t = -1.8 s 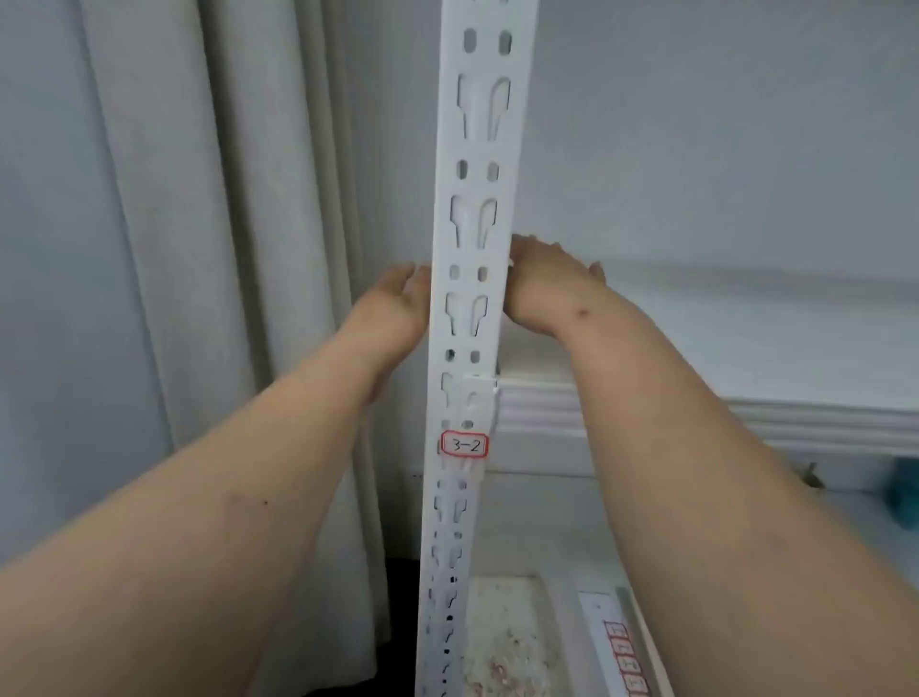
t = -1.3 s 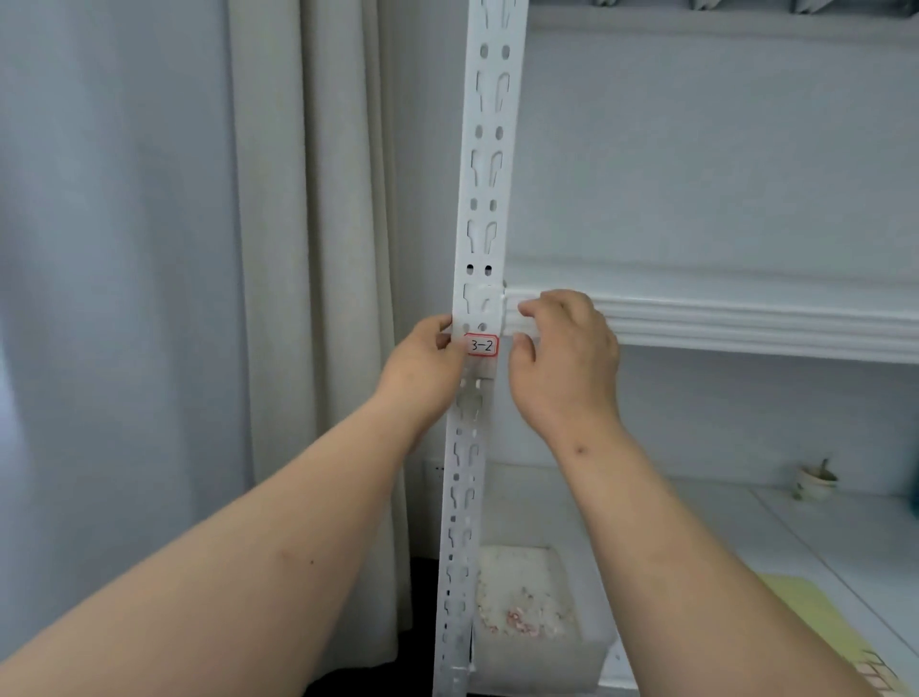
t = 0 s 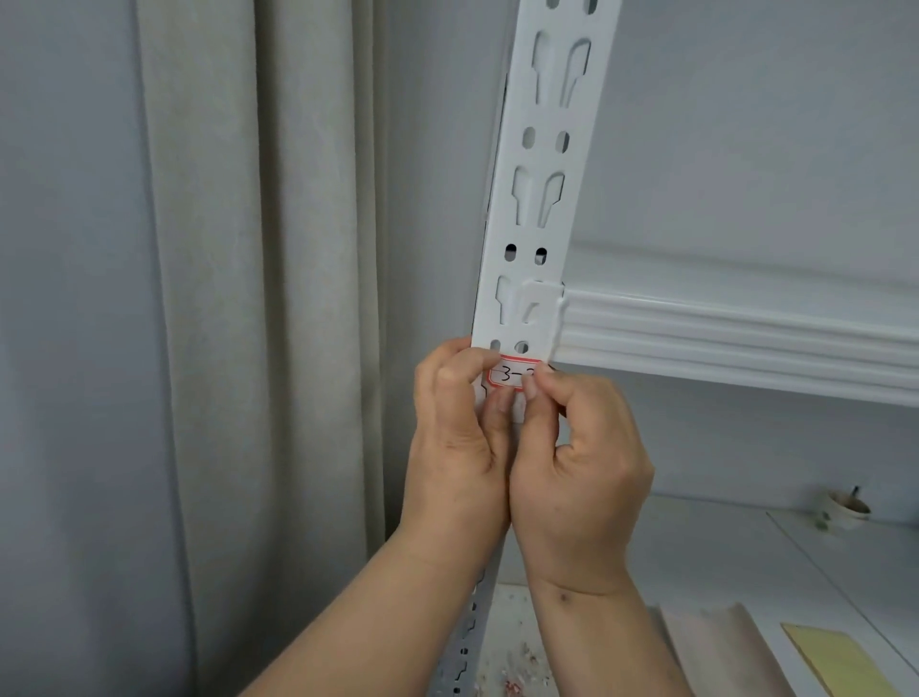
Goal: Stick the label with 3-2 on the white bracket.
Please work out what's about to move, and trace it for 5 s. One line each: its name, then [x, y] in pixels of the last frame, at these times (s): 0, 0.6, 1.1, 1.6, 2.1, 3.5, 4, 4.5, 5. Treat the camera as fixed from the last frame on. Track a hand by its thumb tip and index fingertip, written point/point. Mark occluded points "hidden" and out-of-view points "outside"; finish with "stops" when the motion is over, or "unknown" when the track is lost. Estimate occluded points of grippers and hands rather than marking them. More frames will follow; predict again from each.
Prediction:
right hand: [549, 384]/[537, 379] [546, 381]/[536, 363] [547, 385]/[538, 376] [542, 381]/[535, 371] [536, 374]/[543, 360] [542, 366]/[533, 368] [549, 371]/[542, 372] [542, 371]/[535, 373] [542, 382]/[543, 369]

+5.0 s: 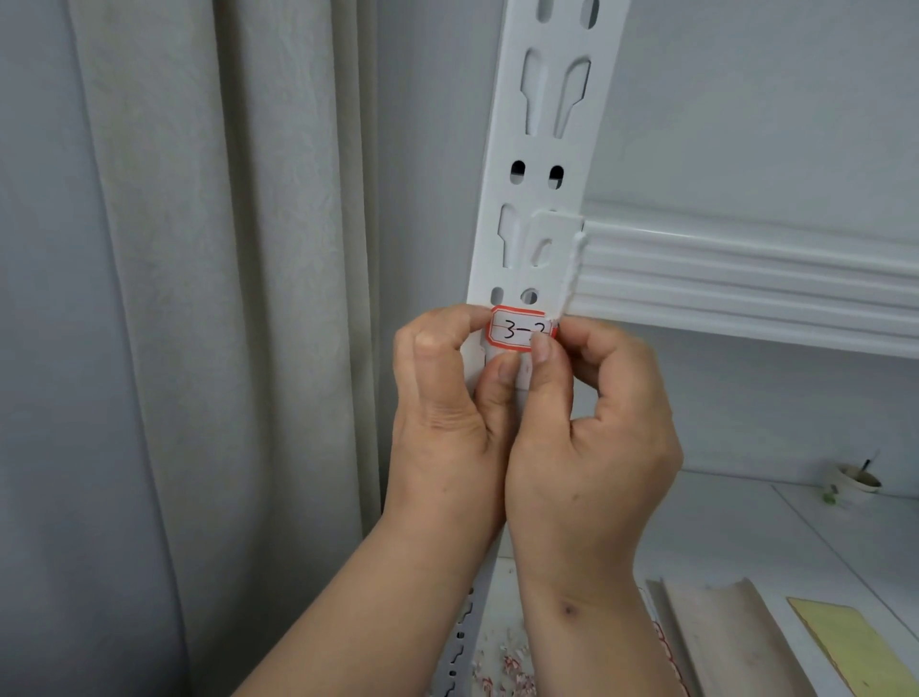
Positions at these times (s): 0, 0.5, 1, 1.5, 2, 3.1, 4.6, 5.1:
left hand: [521, 355]/[511, 318] [514, 355]/[501, 323] [511, 353]/[500, 323] [517, 356]/[501, 322] [504, 353]/[489, 312] [501, 361]/[500, 308] [508, 354]/[502, 333] [514, 357]/[515, 309]
right hand: [554, 339]/[555, 324] [557, 340]/[553, 342] [560, 337]/[553, 333] [556, 339]/[556, 337] [555, 340]/[555, 340] [546, 352]/[550, 334] stops

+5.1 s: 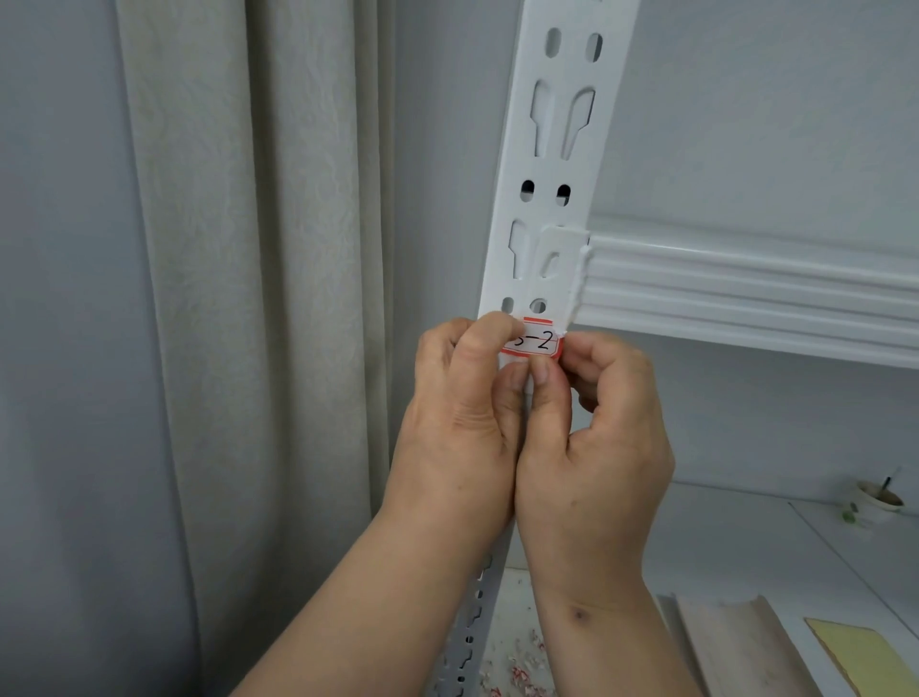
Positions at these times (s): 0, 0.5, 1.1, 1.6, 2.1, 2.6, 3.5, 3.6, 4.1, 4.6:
left hand: [523, 363]/[524, 317] [525, 363]/[528, 323] [512, 362]/[519, 327] [502, 365]/[516, 328] [502, 322]/[511, 317] [492, 353]/[488, 359] [516, 411]/[488, 445] [516, 393]/[489, 424] [528, 315]/[518, 339] [512, 339]/[501, 342]
right hand: [547, 357]/[562, 336] [546, 357]/[571, 327] [553, 356]/[571, 306] [549, 362]/[567, 306] [554, 373]/[562, 303] [548, 388]/[579, 308] [545, 379]/[559, 364] [543, 366]/[557, 364] [554, 316]/[550, 333] [549, 312]/[537, 334]

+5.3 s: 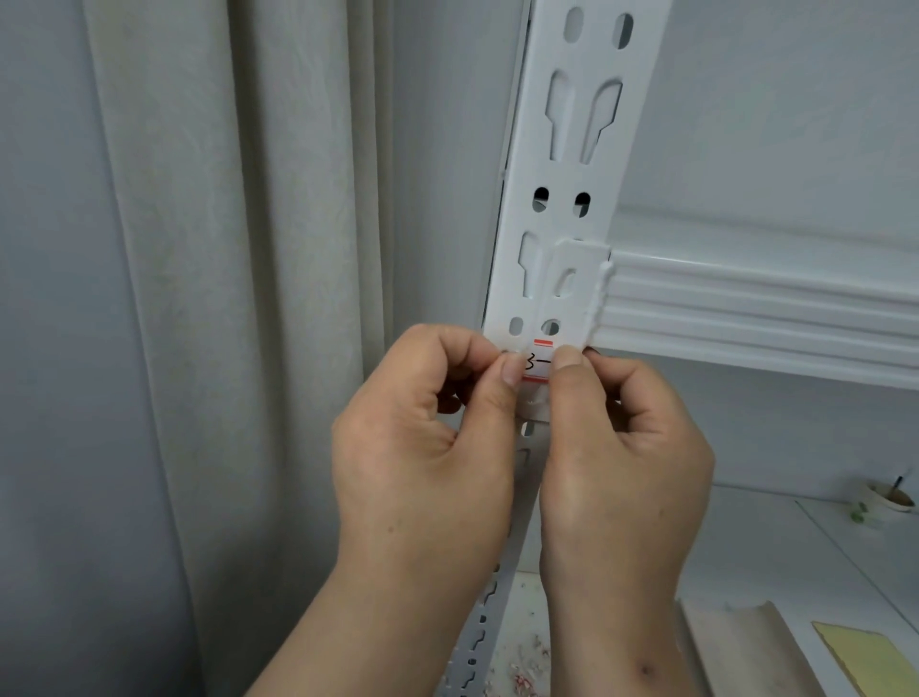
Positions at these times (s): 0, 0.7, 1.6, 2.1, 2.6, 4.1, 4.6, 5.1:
left hand: [519, 351]/[515, 375] [514, 351]/[535, 318] [518, 364]/[525, 340] [521, 357]/[527, 350] [526, 367]/[541, 367] [525, 371]/[544, 381] stops
right hand: [577, 341]/[550, 363] [581, 369]/[550, 363] [582, 362]/[546, 358] [571, 344]/[549, 360] [559, 328]/[548, 358] [583, 362]/[558, 409] [573, 355]/[540, 365] [598, 364]/[558, 406]

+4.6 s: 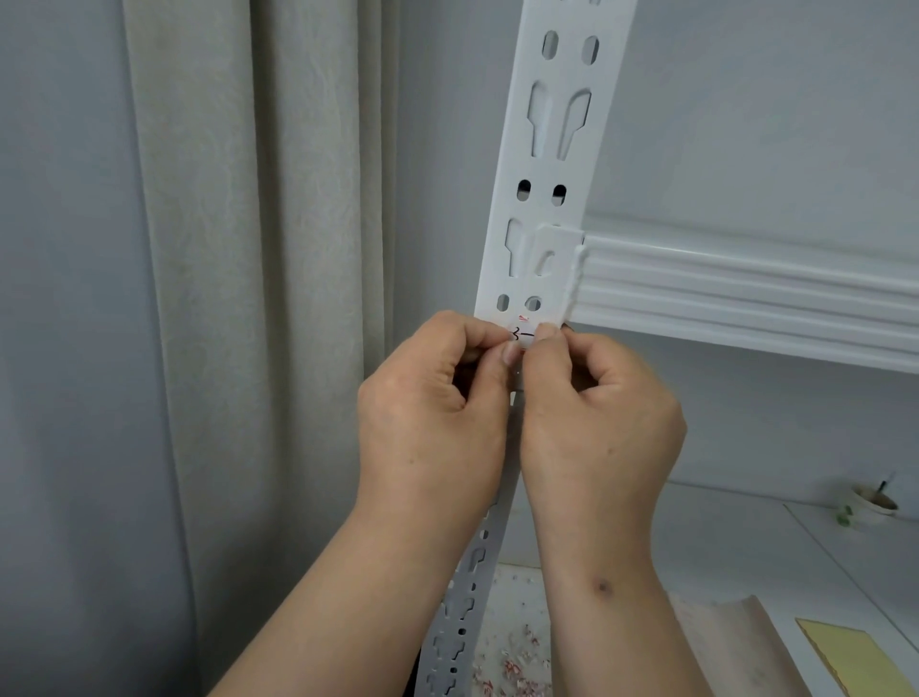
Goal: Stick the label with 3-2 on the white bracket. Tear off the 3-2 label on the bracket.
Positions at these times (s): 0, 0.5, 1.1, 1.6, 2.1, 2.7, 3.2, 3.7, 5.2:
small white paper scrap: hidden hidden hidden hidden [578, 350] [508, 381] [502, 370] [496, 387] hidden
left hand: [513, 345]/[525, 354] [509, 349]/[529, 353] [517, 364]/[533, 371] [506, 372]/[524, 383] [513, 379]/[525, 375] [506, 356]/[517, 365] [494, 362]/[520, 371] [483, 370]/[481, 359] [515, 489]/[539, 493]
right hand: [552, 328]/[524, 341] [573, 336]/[540, 376] [564, 334]/[533, 370] [569, 336]/[545, 371] [599, 361]/[566, 375] [526, 380]/[513, 371] [504, 378]/[500, 355] [504, 391]/[503, 350] [572, 513]/[564, 541]

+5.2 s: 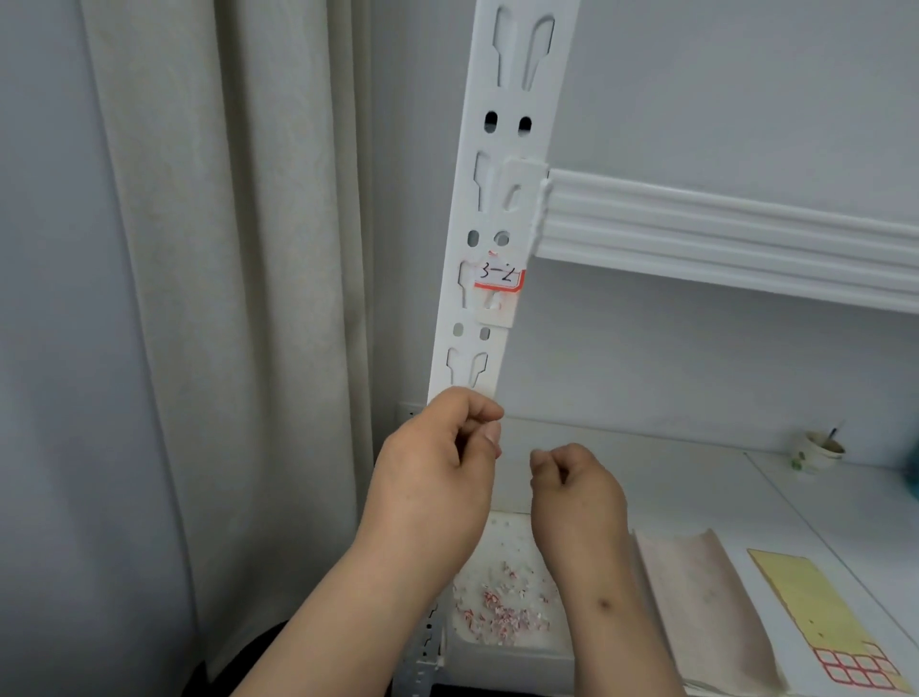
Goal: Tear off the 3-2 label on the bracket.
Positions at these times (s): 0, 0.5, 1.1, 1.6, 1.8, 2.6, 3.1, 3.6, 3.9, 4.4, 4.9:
red-bordered 3-2 label: [500, 274] [489, 269] [515, 272] [520, 275] [518, 273] [517, 273] [509, 272] stops
left hand: [488, 419]/[509, 420] [471, 261]/[427, 207] [473, 264]/[469, 225] [477, 261]/[474, 225] [475, 262]/[477, 225] [479, 260]/[473, 229] [481, 265]/[475, 234] [482, 268]/[474, 233] [485, 278]/[473, 232] [481, 267]/[472, 230] [485, 284]/[470, 234]
right hand: [542, 447]/[535, 471] [506, 251]/[525, 259] [497, 254]/[523, 275] [497, 250]/[517, 280] [495, 258]/[515, 283] [505, 259]/[514, 287] stops

